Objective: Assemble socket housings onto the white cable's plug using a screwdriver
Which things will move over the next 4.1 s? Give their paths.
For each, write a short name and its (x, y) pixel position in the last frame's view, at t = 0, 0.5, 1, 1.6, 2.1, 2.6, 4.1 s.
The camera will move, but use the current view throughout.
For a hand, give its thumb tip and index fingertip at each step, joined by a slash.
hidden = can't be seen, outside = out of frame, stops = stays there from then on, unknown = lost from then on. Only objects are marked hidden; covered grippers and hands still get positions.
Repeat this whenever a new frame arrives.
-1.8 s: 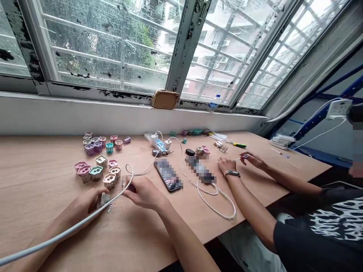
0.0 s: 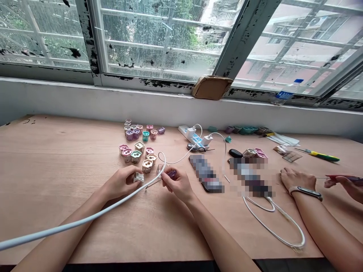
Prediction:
purple-handled screwdriver: (168, 175) (175, 170) (173, 169) (173, 170) (174, 171) (174, 172) (171, 172)
left hand: (140, 182)/(143, 174) (143, 185)/(146, 177) (143, 186)/(147, 179) (141, 185)/(147, 180) (142, 186)/(147, 183) (141, 186)/(146, 183) (141, 182)/(142, 180)
right hand: (160, 172)/(164, 177) (169, 164)/(169, 172) (167, 164)/(166, 170) (165, 163)/(167, 171) (166, 166)/(167, 172) (165, 166)/(167, 173) (163, 168)/(164, 173)

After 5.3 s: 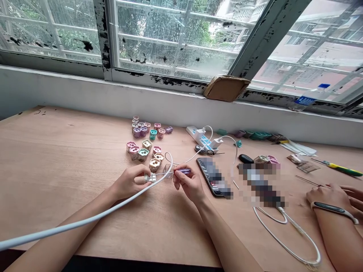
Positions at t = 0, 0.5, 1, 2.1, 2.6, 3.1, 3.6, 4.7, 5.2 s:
purple-handled screwdriver: (180, 172) (180, 173) (181, 172) (182, 172) (182, 173) (182, 174) (179, 177) (178, 177) (216, 179)
right hand: (175, 171)/(175, 171) (175, 171)/(175, 171) (175, 171)/(176, 171) (175, 169)/(176, 172) (174, 171)/(175, 174) (173, 172)/(175, 174) (167, 174)/(172, 180) (167, 177)/(172, 183) (206, 179)/(205, 182)

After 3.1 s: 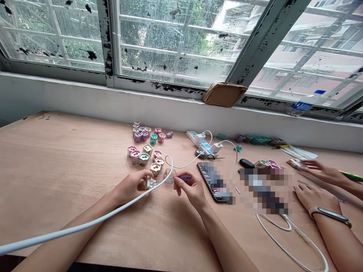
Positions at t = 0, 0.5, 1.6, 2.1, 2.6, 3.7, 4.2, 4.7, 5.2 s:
purple-handled screwdriver: (182, 178) (181, 182) (187, 186) (229, 193) (176, 178) (162, 181) (163, 186) (159, 200) (186, 204)
cream and green house-shaped housing: (151, 184) (149, 186) (148, 186) (153, 185) (152, 181) (151, 174) (153, 176) (154, 185) (156, 187)
clear plastic cover: (169, 176) (169, 176) (169, 176) (169, 176) (167, 175) (158, 174) hidden hidden hidden
left hand: (149, 191)/(153, 180) (147, 191)/(155, 185) (149, 191)/(153, 187) (150, 188)/(154, 180) (150, 187)/(155, 174) (149, 179)/(152, 168) (151, 182)/(153, 170) (155, 190)/(160, 179) (157, 193)/(162, 189)
right hand: (174, 177)/(175, 179) (168, 179)/(173, 185) (168, 181)/(173, 188) (206, 184)/(205, 187) (167, 179)/(168, 170) (152, 183)/(158, 171) (158, 186)/(160, 175) (154, 195)/(158, 185) (183, 202)/(179, 200)

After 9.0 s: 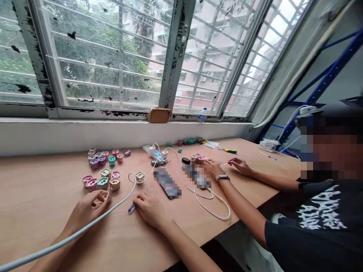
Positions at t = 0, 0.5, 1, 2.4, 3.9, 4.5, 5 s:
purple-handled screwdriver: (133, 207) (130, 197) (133, 198) (128, 202) (125, 206) (131, 198) (127, 205)
cream and peach house-shaped housing: (103, 196) (106, 203) (115, 199) (101, 202) stops
clear plastic cover: hidden hidden (119, 199) (125, 191) stops
left hand: (108, 201)/(106, 201) (111, 210)/(115, 198) (114, 204)/(113, 196) (102, 207)/(104, 195) (101, 203)/(103, 191) (102, 203)/(102, 193) (102, 204)/(101, 197)
right hand: (138, 204)/(135, 205) (128, 196)/(120, 198) (116, 209)/(114, 193) (127, 194)/(127, 186) (118, 205)/(117, 207) (133, 197)/(130, 198) (131, 204)/(123, 205)

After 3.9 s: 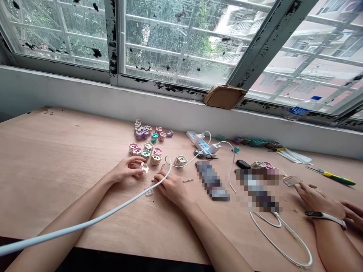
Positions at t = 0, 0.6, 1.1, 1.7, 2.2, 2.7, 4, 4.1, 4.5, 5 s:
purple-handled screwdriver: (165, 184) (177, 181) (173, 186) (166, 182) (161, 189) (164, 183) (168, 185) (169, 184) (169, 181) (174, 182)
cream and peach house-shaped housing: (144, 168) (144, 169) (143, 169) (143, 167) (144, 168) (144, 169) (152, 177) (152, 176) (154, 173) (154, 174)
small clear plastic insert: (150, 192) (150, 192) (150, 192) (150, 192) (155, 185) (155, 181) (157, 176) (157, 174) stops
left hand: (145, 172)/(146, 162) (145, 172)/(145, 164) (145, 173)/(144, 166) (145, 170)/(144, 165) (146, 171)/(144, 165) (146, 172)/(144, 165) (155, 181)/(157, 172) (156, 181)/(157, 172) (158, 179)/(157, 167) (158, 180)/(155, 170)
right hand: (157, 179)/(156, 181) (176, 180)/(172, 179) (173, 185)/(165, 183) (157, 180)/(159, 183) (155, 188)/(158, 190) (158, 179)/(159, 183) (160, 181)/(157, 175) (160, 180)/(157, 174) (159, 176)/(157, 172) (161, 177)/(158, 171)

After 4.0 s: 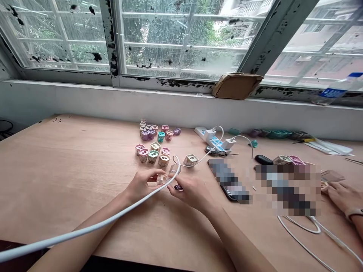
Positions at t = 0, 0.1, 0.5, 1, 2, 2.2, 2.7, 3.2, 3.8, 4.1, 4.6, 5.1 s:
purple-handled screwdriver: (179, 187) (179, 186) (180, 183) (185, 185) (182, 186) (190, 175) (184, 178) (187, 175) (182, 182) (186, 180) stops
cream and peach house-shaped housing: (161, 180) (161, 178) (162, 175) (163, 176) (161, 177) (158, 175) (158, 174) (158, 173) (158, 176) stops
small clear plastic insert: (166, 179) (166, 178) (167, 175) (167, 176) (166, 177) (162, 175) (161, 173) (160, 172) (161, 175) stops
small metal blade: hidden hidden hidden hidden hidden hidden hidden (168, 186) (168, 198) (169, 196) (173, 198) (173, 197)
left hand: (164, 184)/(166, 174) (165, 184)/(166, 174) (167, 182)/(165, 169) (168, 183)/(163, 172) (162, 181)/(166, 179) (158, 177)/(160, 169) (156, 177)/(159, 168) (157, 177)/(159, 167) (159, 179)/(160, 171) (159, 179)/(162, 170) (159, 181)/(162, 171) (159, 181)/(161, 173)
right hand: (170, 184)/(166, 177) (170, 182)/(166, 176) (168, 178)/(166, 173) (170, 180)/(167, 173) (168, 182)/(165, 172) (181, 171)/(175, 172) (181, 171)/(180, 178) (188, 165)/(187, 175) (181, 172)/(182, 183) (184, 168)/(184, 180) (185, 168)/(188, 181) (181, 170)/(184, 182)

